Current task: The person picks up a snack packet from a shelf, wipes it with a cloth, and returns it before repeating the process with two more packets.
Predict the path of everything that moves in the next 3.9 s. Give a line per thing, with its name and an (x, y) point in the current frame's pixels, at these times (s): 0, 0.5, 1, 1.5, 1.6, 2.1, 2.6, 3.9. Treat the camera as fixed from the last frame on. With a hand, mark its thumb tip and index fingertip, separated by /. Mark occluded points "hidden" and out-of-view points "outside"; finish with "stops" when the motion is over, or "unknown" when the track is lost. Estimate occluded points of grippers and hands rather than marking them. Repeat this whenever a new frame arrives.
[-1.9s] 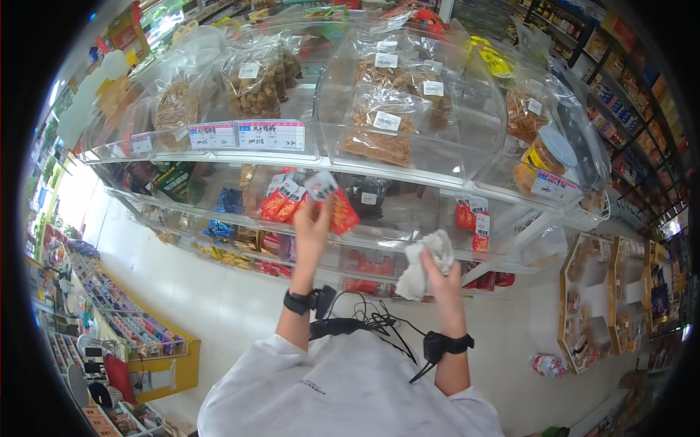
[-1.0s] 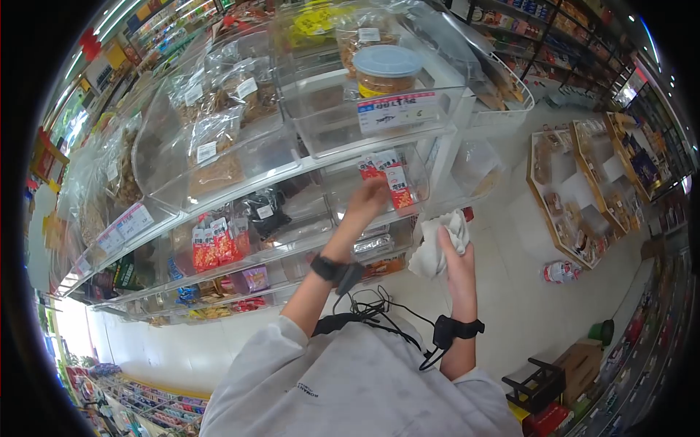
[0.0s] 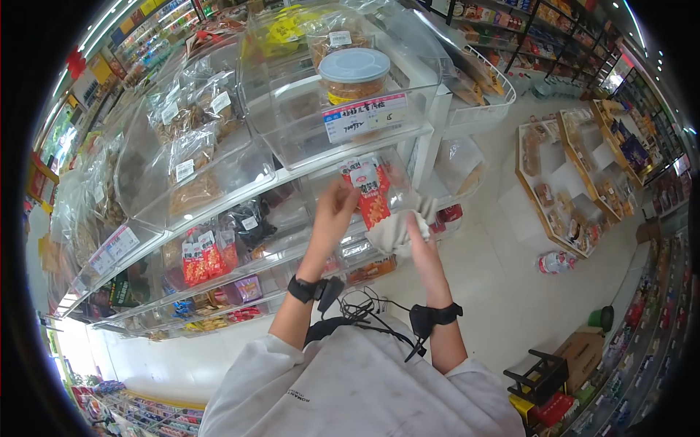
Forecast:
white cloth: (400, 225) (339, 242) (330, 234) (332, 237) (324, 238) (282, 259) (319, 236) (305, 270)
red and white snack packet: (367, 193) (311, 222) (304, 245) (300, 249) (296, 245) (297, 245) (297, 244) (286, 245)
left hand: (357, 190)/(356, 192) (305, 240)/(309, 240) (305, 260)/(304, 256) (293, 256)/(294, 252) (287, 249)/(290, 246) (272, 238)/(301, 235) (310, 257)/(320, 267) (286, 249)/(283, 247)
right hand: (413, 215)/(405, 216) (330, 235)/(333, 230) (314, 229)/(321, 224) (317, 229)/(324, 218) (304, 235)/(313, 223) (285, 271)/(272, 237) (309, 236)/(321, 215) (297, 254)/(298, 253)

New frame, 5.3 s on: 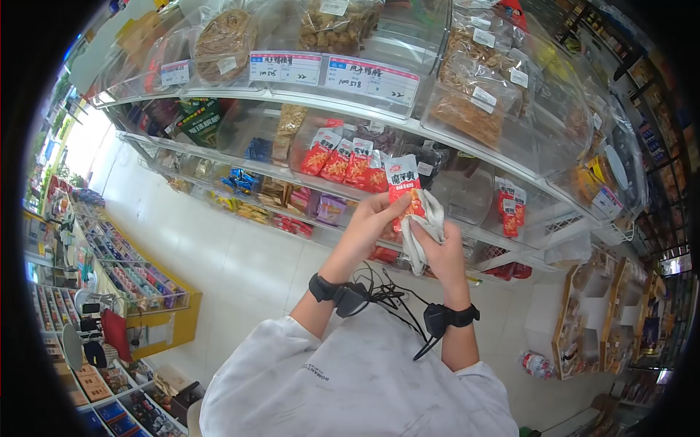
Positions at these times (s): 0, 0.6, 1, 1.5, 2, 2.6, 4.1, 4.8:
white cloth: (423, 228) (484, 249) (533, 270) (559, 306) (563, 313) (554, 304) (509, 259) (527, 251)
red and white snack packet: (406, 191) (323, 155) hidden hidden hidden hidden hidden hidden
red and white snack packet: hidden hidden hidden (510, 196) (521, 204) (507, 220) (514, 239) (498, 271)
left hand: (401, 194)/(409, 204) (322, 161)/(314, 137) (483, 206)/(484, 208) (517, 199)/(508, 196) (528, 211)/(520, 207) (524, 207)/(517, 203) (512, 226)/(506, 236) (524, 244)/(515, 241)
right hand: (413, 225)/(411, 217) (492, 245)/(486, 240) (546, 268)/(535, 261) (570, 306)/(562, 299) (573, 315)/(565, 307) (565, 304)/(556, 296) (525, 249)/(513, 244) (534, 250)/(522, 243)

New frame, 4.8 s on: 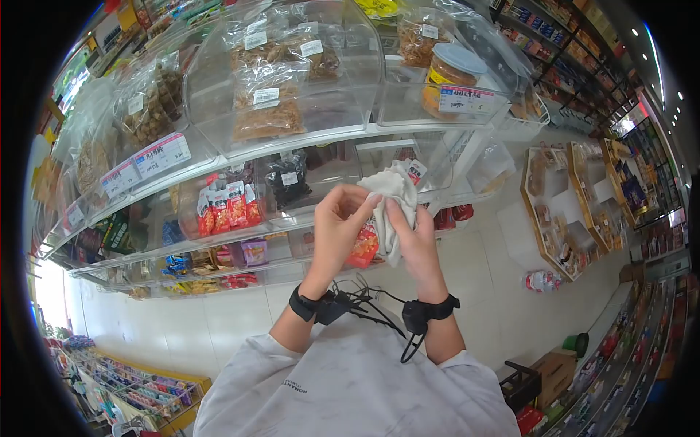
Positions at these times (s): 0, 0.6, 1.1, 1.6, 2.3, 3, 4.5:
white cloth: (392, 204) (404, 197) (397, 207) (417, 199) (413, 184) (365, 194) (368, 209)
red and white snack packet: (364, 241) (380, 240) (378, 243) (370, 197) (390, 200) (351, 187) (341, 188)
left hand: (377, 201)/(368, 204) (387, 231)/(383, 232) (392, 232)/(386, 238) (370, 200)/(372, 204) (389, 208)/(386, 181) (351, 186)/(376, 183) (352, 191)/(368, 197)
right hand: (394, 201)/(385, 200) (406, 200)/(401, 192) (400, 200)/(395, 197) (434, 189)/(427, 175) (416, 192)/(415, 180) (362, 216)/(365, 181) (375, 233)/(366, 201)

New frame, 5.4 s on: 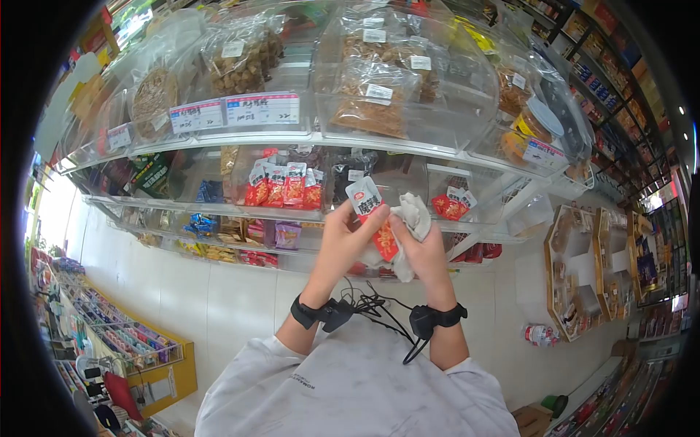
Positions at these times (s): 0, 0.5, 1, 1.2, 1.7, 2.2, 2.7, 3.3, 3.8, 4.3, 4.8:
white cloth: (410, 229) (339, 209) (365, 229) (384, 234) (491, 258) (518, 268) (505, 236) (470, 223) (461, 220) (450, 220) (437, 231)
red and white snack packet: (374, 217) (319, 214) (261, 175) (306, 178) hidden hidden hidden hidden hidden hidden hidden
red and white snack packet: hidden hidden hidden hidden (467, 202) (450, 199) (498, 221) (463, 239) (444, 233) (442, 235) (434, 196)
left hand: (383, 210)/(383, 195) (313, 206)/(325, 207) (273, 175)/(266, 165) (302, 172)/(290, 151) (452, 211)/(459, 206) (447, 204)/(442, 195) (493, 226)/(486, 222) (461, 249)/(458, 238) (442, 239)/(438, 230) (436, 209)/(436, 212) (419, 190)/(414, 187)
right hand: (393, 219)/(390, 214) (335, 219)/(336, 194) (365, 233)/(365, 229) (385, 245)/(385, 237) (508, 250)/(505, 243) (537, 264)/(529, 257) (527, 240)/(507, 222) (491, 207)/(468, 214) (480, 201)/(461, 202) (452, 207)/(441, 211) (437, 227)/(439, 219)

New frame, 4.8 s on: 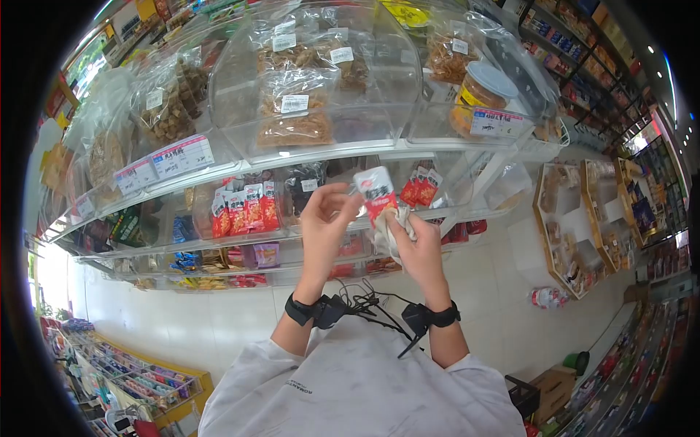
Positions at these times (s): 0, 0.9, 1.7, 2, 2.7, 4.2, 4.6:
white cloth: (392, 232) (364, 252) (356, 222) (332, 223) (378, 236) (496, 224) (465, 206)
red and white snack packet: (378, 197) (354, 206) (339, 250) (310, 232) (220, 215) hidden hidden
red and white snack packet: hidden hidden hidden hidden (410, 190) (467, 186) (457, 235)
left hand: (356, 196)/(354, 192) (358, 203)/(352, 210) (342, 241)/(343, 231) (306, 229)/(308, 223) (232, 216)/(226, 214) (454, 193)/(450, 186) (452, 239)/(448, 233)
right hand: (390, 227)/(392, 218) (358, 233)/(356, 234) (356, 198)/(349, 211) (319, 209)/(323, 211) (376, 212)/(374, 213) (513, 228)/(503, 217) (470, 202)/(460, 195)

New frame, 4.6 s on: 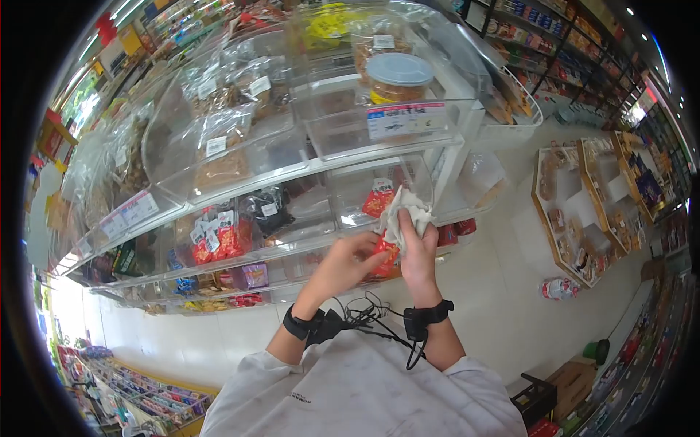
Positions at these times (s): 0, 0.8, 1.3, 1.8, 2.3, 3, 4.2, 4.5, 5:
white cloth: (404, 216) (325, 243) (319, 243) (321, 238) (328, 235) (316, 274) (337, 260) (338, 235) (336, 257)
red and white snack packet: (386, 251) (305, 281) (294, 247) (300, 266) (306, 273) (283, 268) (288, 256) (249, 228) (279, 259)
left hand: (387, 255)/(385, 247) (311, 282)/(315, 275) (303, 273)/(306, 271) (310, 278)/(311, 281) (316, 279)/(314, 288) (272, 236)/(281, 246) (266, 247)/(278, 246) (243, 231)/(255, 232) (274, 260)/(285, 258)
right hand: (406, 211)/(399, 204) (331, 230)/(324, 231) (318, 235)/(312, 235) (324, 226)/(317, 228) (328, 218)/(323, 220) (301, 269)/(304, 262) (321, 247)/(326, 245) (359, 219)/(349, 207) (337, 232)/(333, 231)

